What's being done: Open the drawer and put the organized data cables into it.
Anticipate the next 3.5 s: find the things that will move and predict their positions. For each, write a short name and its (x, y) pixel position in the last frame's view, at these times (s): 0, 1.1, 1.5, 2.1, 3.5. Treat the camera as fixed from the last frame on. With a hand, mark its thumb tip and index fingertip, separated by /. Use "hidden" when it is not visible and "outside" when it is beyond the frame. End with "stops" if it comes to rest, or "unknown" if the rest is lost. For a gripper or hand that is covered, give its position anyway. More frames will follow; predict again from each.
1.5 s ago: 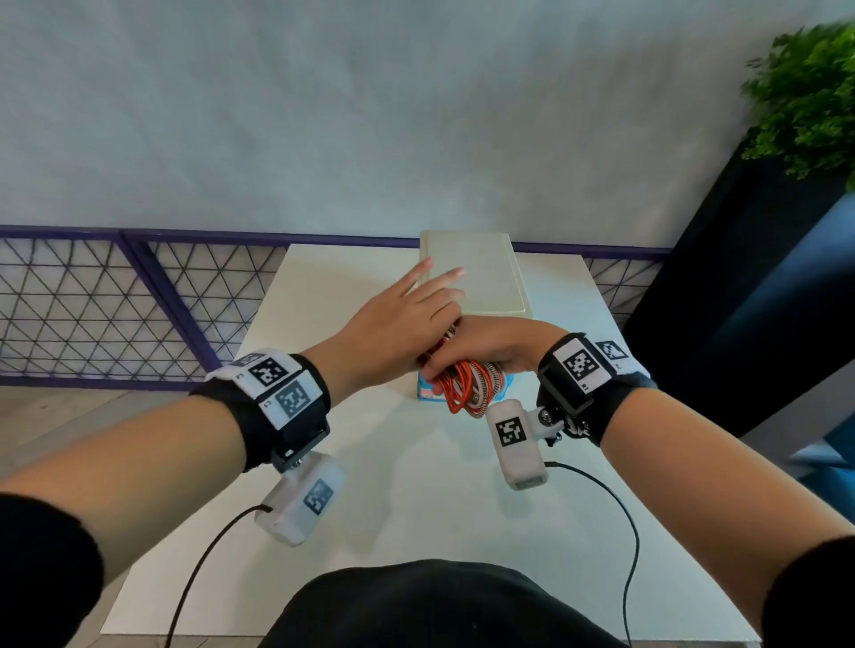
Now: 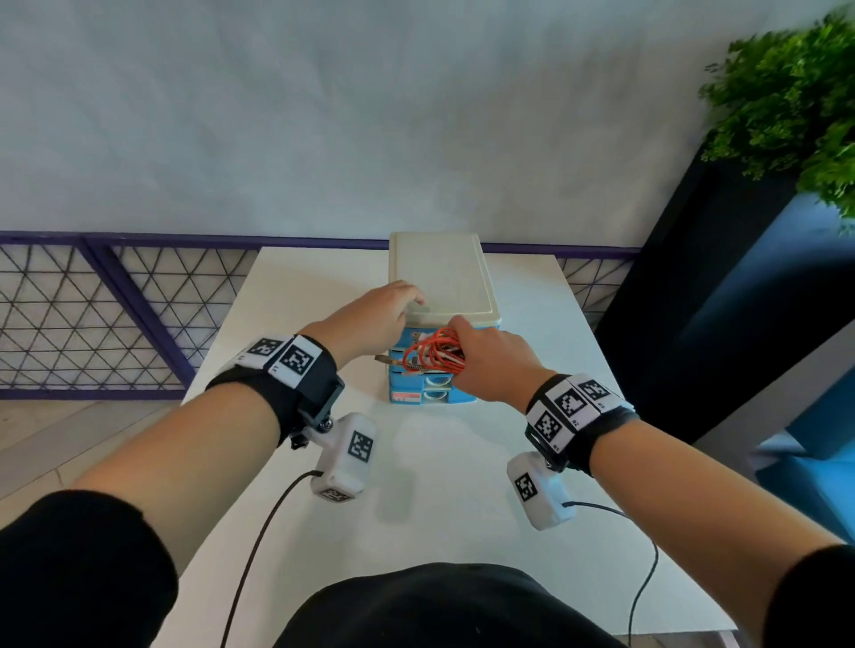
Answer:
bundle of orange and white data cables: (432, 354) (456, 351) (435, 346) (438, 355) (426, 349)
blue plastic drawer: (430, 345) (449, 381) (439, 384) stops
left hand: (398, 309)/(422, 306) (415, 374)/(425, 308) (417, 342)/(435, 327) (430, 339)/(432, 336) (426, 403)/(429, 319)
right hand: (458, 369)/(452, 334) (493, 377)/(495, 362) (442, 370)/(459, 361) (417, 372)/(477, 332) (439, 360)/(433, 344)

